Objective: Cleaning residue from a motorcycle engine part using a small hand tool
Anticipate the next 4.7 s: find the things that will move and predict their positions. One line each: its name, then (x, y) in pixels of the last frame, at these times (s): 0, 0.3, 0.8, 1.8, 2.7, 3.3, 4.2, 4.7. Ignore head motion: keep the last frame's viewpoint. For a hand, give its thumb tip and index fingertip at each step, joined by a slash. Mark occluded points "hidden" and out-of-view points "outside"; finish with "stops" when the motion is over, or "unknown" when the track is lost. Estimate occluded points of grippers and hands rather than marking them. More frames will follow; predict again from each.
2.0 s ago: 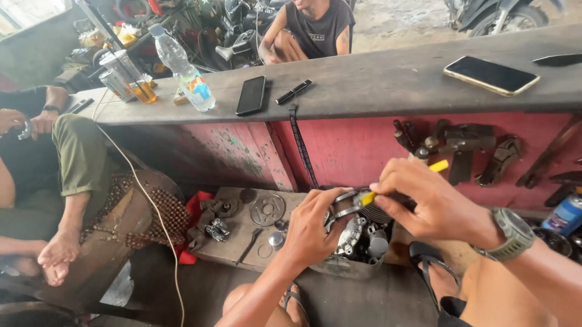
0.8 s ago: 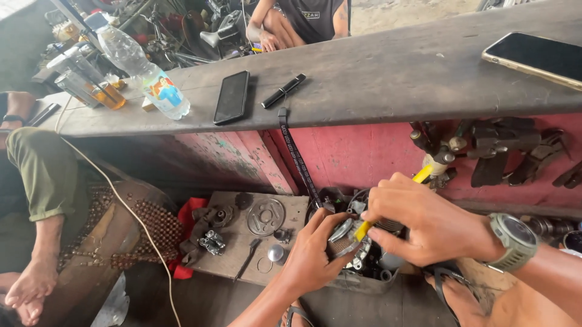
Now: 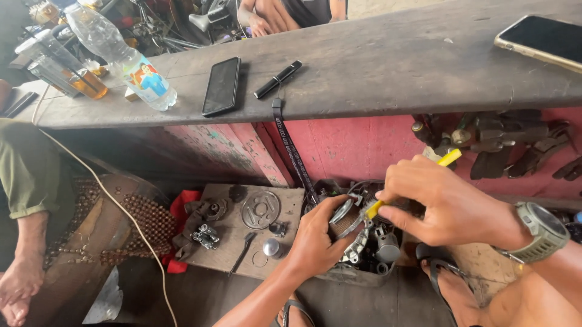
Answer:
yellow toothbrush: (411, 185) (413, 186) (408, 198) (413, 188) (415, 181) (410, 191) (417, 183) (420, 181)
left hand: (362, 226)/(351, 197) (364, 228)/(353, 198) (362, 236)/(355, 201) (360, 230)/(355, 198) (362, 226)/(358, 194) (359, 227)/(357, 192) (344, 215)/(360, 189) (351, 217)/(357, 192)
right hand: (382, 213)/(388, 206) (384, 214)/(388, 207) (379, 229)/(386, 227) (385, 217)/(386, 212) (385, 209)/(389, 202) (378, 220)/(383, 213) (383, 213)/(391, 208) (385, 210)/(389, 202)

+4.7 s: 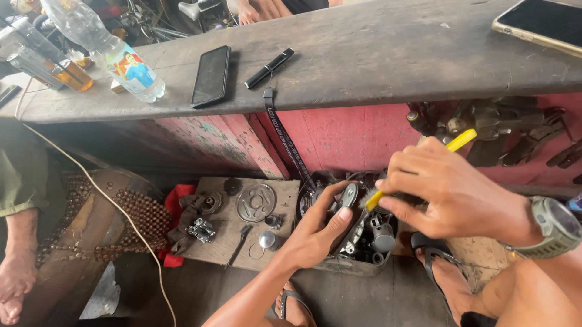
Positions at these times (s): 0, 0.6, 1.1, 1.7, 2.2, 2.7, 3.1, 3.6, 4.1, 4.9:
yellow toothbrush: (417, 172) (424, 158) (402, 182) (399, 186) (415, 164) (402, 181) (405, 178) (412, 165) (394, 188) (390, 191)
left hand: (347, 210)/(353, 184) (334, 198)/(344, 184) (330, 191)/(347, 184) (329, 196)/(349, 185) (328, 204)/(345, 182) (332, 196)/(342, 181) (330, 202)/(343, 182) stops
right hand: (381, 202)/(386, 194) (382, 191)/(389, 182) (365, 215)/(367, 207) (364, 217)/(367, 212) (381, 189)/(380, 183) (374, 205)/(378, 203) (371, 202)/(374, 200) (379, 188)/(381, 185) (366, 212)/(371, 215) (360, 215)/(374, 217)

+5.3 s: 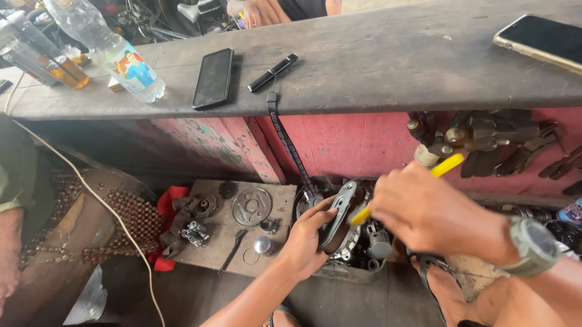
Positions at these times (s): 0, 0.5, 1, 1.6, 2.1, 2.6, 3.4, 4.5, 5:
yellow toothbrush: (406, 190) (414, 178) (397, 211) (410, 183) (383, 212) (385, 206) (386, 192) (393, 193) (387, 211)
oval metal engine part with brown band: (342, 217) (340, 217) (344, 216) (338, 223) (335, 224) (327, 232) (328, 222) (337, 209) (339, 209)
left hand: (335, 210)/(345, 197) (334, 211)/(345, 197) (337, 208)/(349, 195) (329, 216)/(339, 198) (326, 224)/(340, 200) (323, 230)/(332, 200) (324, 216)/(332, 197) (329, 203)/(338, 186) (331, 203)/(339, 187)
right hand: (371, 215)/(377, 214) (378, 200)/(390, 205) (370, 234)/(375, 236) (379, 204)/(388, 206) (355, 233)/(368, 238) (358, 230)/(369, 234) (363, 214)/(370, 214) (366, 213)/(374, 213) (362, 232)/(373, 234)

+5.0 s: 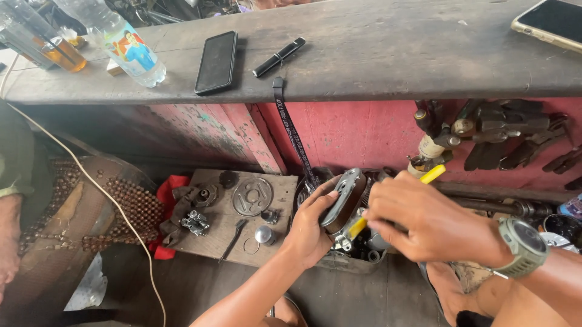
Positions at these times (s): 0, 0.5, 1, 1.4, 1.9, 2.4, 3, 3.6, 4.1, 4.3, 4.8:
yellow toothbrush: (395, 203) (402, 191) (488, 111) (453, 94) (471, 182) (421, 192) (394, 192) (394, 201) (387, 216) (402, 178) (384, 221)
oval metal engine part with brown band: (344, 200) (344, 199) (345, 174) (299, 162) (294, 235) (328, 222) (336, 216) (334, 221) (336, 220) (326, 218) (332, 215)
left hand: (336, 194)/(344, 178) (336, 195)/(344, 178) (366, 178)/(285, 144) (336, 156)/(219, 185) (304, 230)/(212, 253) (328, 215)/(317, 184) (333, 206)/(341, 190) (328, 212)/(333, 198) (326, 214)/(335, 196) (318, 211)/(326, 190) (325, 205)/(331, 188)
right hand: (369, 223)/(380, 226) (376, 212)/(381, 214) (415, 96)/(384, 54) (277, 145)/(237, 40) (333, 188)/(291, 149) (385, 221)/(392, 215) (367, 217)/(372, 215) (369, 224)/(373, 223) (364, 239)/(366, 235) (376, 193)/(379, 194) (360, 245)/(365, 243)

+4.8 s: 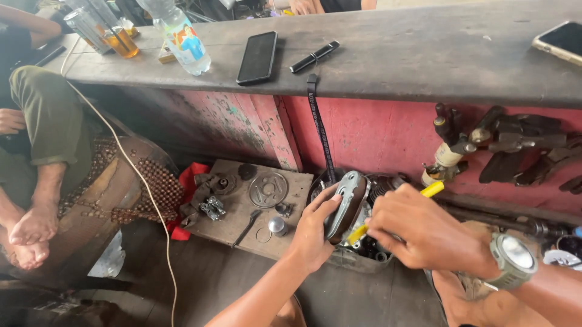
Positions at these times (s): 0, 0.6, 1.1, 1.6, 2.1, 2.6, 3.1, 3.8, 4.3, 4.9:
yellow toothbrush: (395, 213) (440, 180) (427, 209) (449, 182) (420, 205) (448, 177) (427, 201) (434, 194) (455, 173) (456, 176)
oval metal engine part with brown band: (346, 207) (364, 203) (373, 204) (373, 207) (370, 204) (369, 206) (366, 204) (368, 204) (378, 212) (378, 208)
left hand: (340, 196)/(347, 183) (359, 192)/(366, 178) (367, 195)/(375, 181) (371, 190)/(379, 184) (365, 188)/(372, 180) (364, 188)/(372, 184) (362, 185)/(369, 182) (369, 192)/(372, 183) (380, 211)/(380, 189) (375, 208)/(379, 183)
right hand: (370, 233)/(375, 232) (408, 189)/(416, 195) (397, 223)/(404, 224) (417, 192)/(420, 189) (393, 221)/(398, 218) (419, 181)/(424, 182) (400, 214)/(401, 213) (408, 207)/(407, 200) (428, 178)/(433, 178) (431, 180)/(435, 180)

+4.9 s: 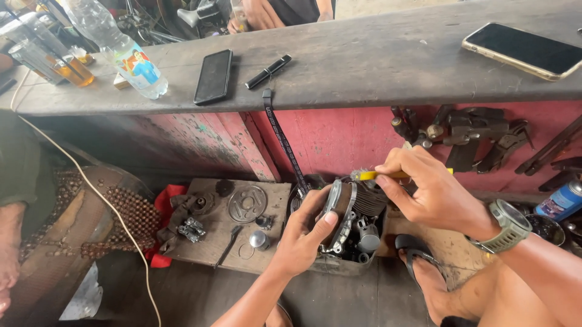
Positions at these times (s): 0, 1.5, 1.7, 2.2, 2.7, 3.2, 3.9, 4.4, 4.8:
yellow toothbrush: (403, 174) (383, 188) (391, 181) (386, 188) (384, 185) (378, 196) (385, 189) (377, 199) (376, 200)
oval metal engine part with brown band: (336, 213) (326, 207) (319, 202) (330, 211) (323, 208) (327, 214) (326, 213) (334, 215) (335, 214)
left hand: (332, 213)/(337, 188) (337, 211)/(332, 187) (328, 206)/(323, 183) (342, 217)/(337, 194) (334, 215)/(325, 193) (345, 218)/(333, 195) (343, 218)/(326, 199) (342, 225)/(328, 208) (338, 227)/(326, 207)
right hand: (382, 180)/(385, 179) (365, 199)/(364, 195) (371, 190)/(376, 194) (363, 200)/(366, 201) (366, 196)/(364, 191) (365, 208)/(360, 199) (366, 203)/(370, 204) (362, 216)/(359, 214) (363, 215)/(363, 213)

